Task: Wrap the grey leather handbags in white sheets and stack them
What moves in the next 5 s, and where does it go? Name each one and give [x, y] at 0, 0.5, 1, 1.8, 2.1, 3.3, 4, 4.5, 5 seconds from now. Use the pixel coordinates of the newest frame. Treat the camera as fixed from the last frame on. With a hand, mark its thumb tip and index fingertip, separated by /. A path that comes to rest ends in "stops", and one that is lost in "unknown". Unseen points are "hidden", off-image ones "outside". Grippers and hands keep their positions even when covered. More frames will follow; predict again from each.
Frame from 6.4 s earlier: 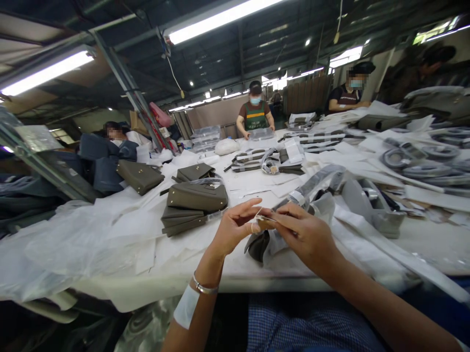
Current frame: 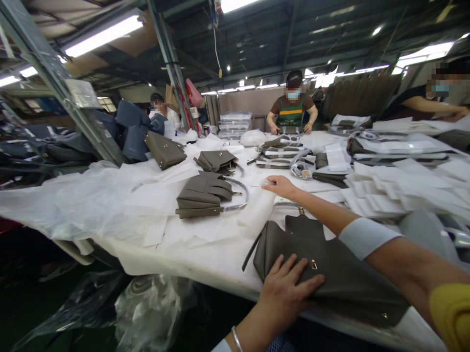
grey leather handbag with gold clasp: [323, 269] [326, 278] [318, 269] [333, 256] [329, 257] [323, 253] [310, 233] [311, 229] [311, 227]
thin white wrapping sheet: [258, 207] [297, 230] [305, 247] [317, 258] [316, 260] [318, 263] [309, 243] [310, 241] [310, 238]
left hand: [318, 306]/[323, 278] [314, 303]/[321, 278] [309, 302]/[315, 281] [343, 307]/[334, 307] [316, 266]/[317, 248] [315, 281]/[316, 256] [295, 242]/[300, 237] [300, 235]/[292, 232] [303, 231]/[294, 234]
right hand: [263, 187]/[266, 189] [332, 263]/[320, 262] [315, 268]/[314, 255] [327, 288]/[310, 257] [330, 288]/[313, 254] [336, 291]/[318, 260] [335, 258]/[320, 242] [325, 238]/[324, 238] [323, 237]/[328, 243]

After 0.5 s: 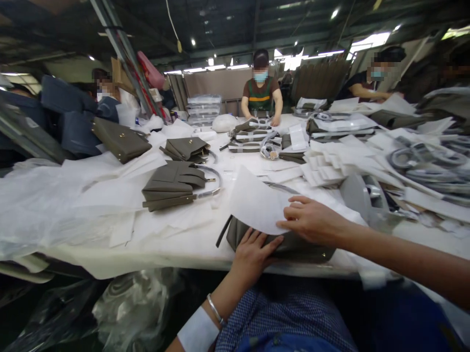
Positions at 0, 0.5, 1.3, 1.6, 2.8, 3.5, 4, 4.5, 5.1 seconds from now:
grey leather handbag with gold clasp: [283, 238] [277, 232] [282, 221] [281, 223] [280, 224] [274, 211] [275, 208] [274, 206] [274, 212]
thin white wrapping sheet: [261, 203] [269, 217] [278, 224] [279, 226] [280, 226] [274, 211] [274, 208] [273, 206] [275, 209]
left hand: [277, 260]/[281, 239] [273, 260]/[277, 243] [293, 256]/[287, 258] [278, 231]/[279, 216] [277, 243]/[279, 223] [262, 214]/[267, 210] [266, 208]/[260, 207] [268, 204]/[261, 208] [269, 206]/[268, 207]
right hand: [287, 225]/[279, 226] [276, 232]/[277, 222] [285, 246]/[273, 225] [287, 245]/[276, 222] [293, 247]/[279, 226] [293, 222]/[283, 211] [286, 207]/[285, 207] [284, 206]/[288, 211] [279, 213]/[281, 209]

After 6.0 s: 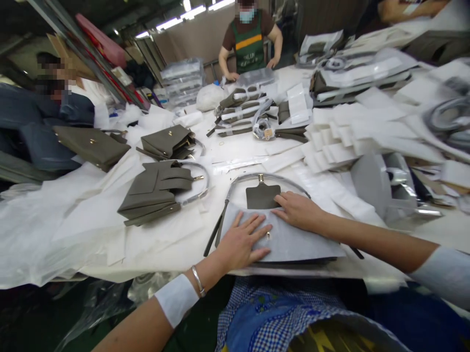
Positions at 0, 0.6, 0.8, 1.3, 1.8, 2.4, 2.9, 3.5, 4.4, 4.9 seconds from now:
grey leather handbag with gold clasp: [275, 230] [272, 237] [268, 236] stops
thin white wrapping sheet: [283, 240] [282, 248] [270, 249] stops
folded white foam pad: hidden hidden hidden hidden hidden [331, 155] [284, 177] [254, 240] [263, 239] [268, 242]
left hand: [270, 252]/[273, 228] [268, 254]/[271, 230] [268, 254]/[269, 233] [265, 261]/[275, 254] [268, 269]/[280, 256] [262, 267]/[278, 254] [267, 268]/[276, 252] [266, 269]/[275, 251] [266, 274]/[276, 263] [274, 263]/[280, 241]
right hand: [273, 209]/[278, 206] [266, 202]/[257, 195] [281, 233]/[262, 231] [277, 241]/[261, 236] [268, 236]/[266, 236] [299, 170]/[289, 161] [274, 182]/[267, 175] [270, 250]/[256, 229] [272, 252]/[260, 233] [304, 273]/[297, 268]

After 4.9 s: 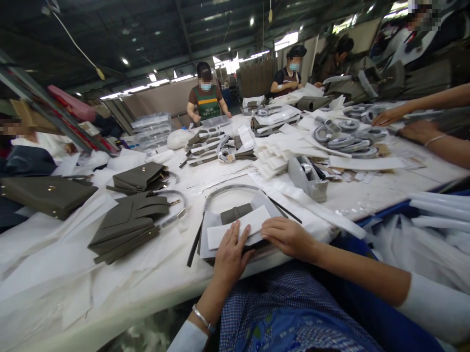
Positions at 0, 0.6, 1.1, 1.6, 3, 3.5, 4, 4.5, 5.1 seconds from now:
grey leather handbag with gold clasp: [239, 225] [240, 225] [231, 211] [229, 209] [224, 222] [224, 228] [227, 221] [224, 225] [224, 223]
thin white wrapping sheet: [239, 227] [239, 227] [217, 215] [216, 211] [223, 226] stops
folded white foam pad: [239, 227] [234, 227] [214, 219] [213, 216] [224, 228] [221, 230] [227, 228] [221, 228] [221, 224]
narrow white wrapping strip: hidden hidden [290, 204] [268, 211] hidden hidden hidden hidden hidden
left hand: [250, 249]/[248, 227] [245, 249]/[245, 225] [222, 235]/[220, 211] [221, 232]/[218, 208] [228, 246]/[234, 225] [240, 240]/[245, 223] [242, 240]/[249, 223] [237, 237]/[243, 221] [240, 236]/[242, 218]
right hand: [265, 238]/[261, 238] [279, 232]/[281, 233] [285, 210]/[278, 204] [271, 221]/[267, 218] [260, 225]/[244, 223] [262, 231]/[247, 225] [450, 216]/[436, 211] outside [251, 243]/[243, 239]

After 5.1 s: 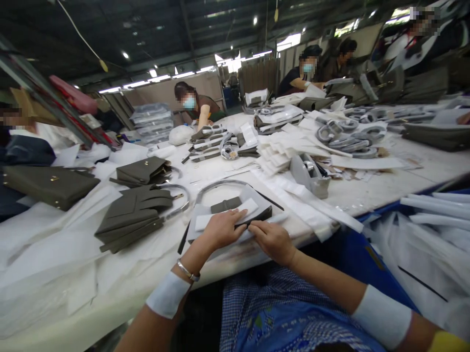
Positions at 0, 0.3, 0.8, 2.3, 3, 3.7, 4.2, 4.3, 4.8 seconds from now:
narrow white wrapping strip: hidden hidden hidden [243, 187] [237, 187] [245, 203] [247, 210] [246, 206] [245, 202]
right hand: [255, 234]/[248, 230] [250, 237]/[240, 234] [272, 221]/[269, 217] [234, 194]/[237, 190] [231, 191]/[235, 190] [255, 218]/[242, 217] [253, 221]/[250, 223] [247, 209]/[244, 210] [240, 203]/[240, 206]

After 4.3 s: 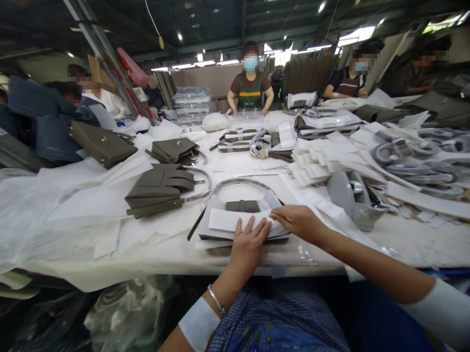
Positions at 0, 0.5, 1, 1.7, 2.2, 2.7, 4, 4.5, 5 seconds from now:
narrow white wrapping strip: [270, 213] [268, 208] [273, 211] [278, 217] [277, 216] [275, 217] [288, 251] [294, 267] [292, 262]
left hand: [263, 238]/[271, 223] [262, 239]/[272, 225] [262, 240]/[272, 226] [263, 239]/[272, 224] [264, 239]/[273, 227] [262, 240]/[273, 227] [264, 241]/[274, 229] [266, 246]/[276, 238] [265, 245]/[276, 238]
right hand: [272, 217]/[267, 217] [262, 208]/[261, 210] [272, 215]/[264, 211] [282, 238]/[274, 239] [284, 236]/[271, 225] [296, 271]/[276, 262] [298, 246]/[277, 239] [305, 262]/[286, 261] [306, 262]/[286, 261]

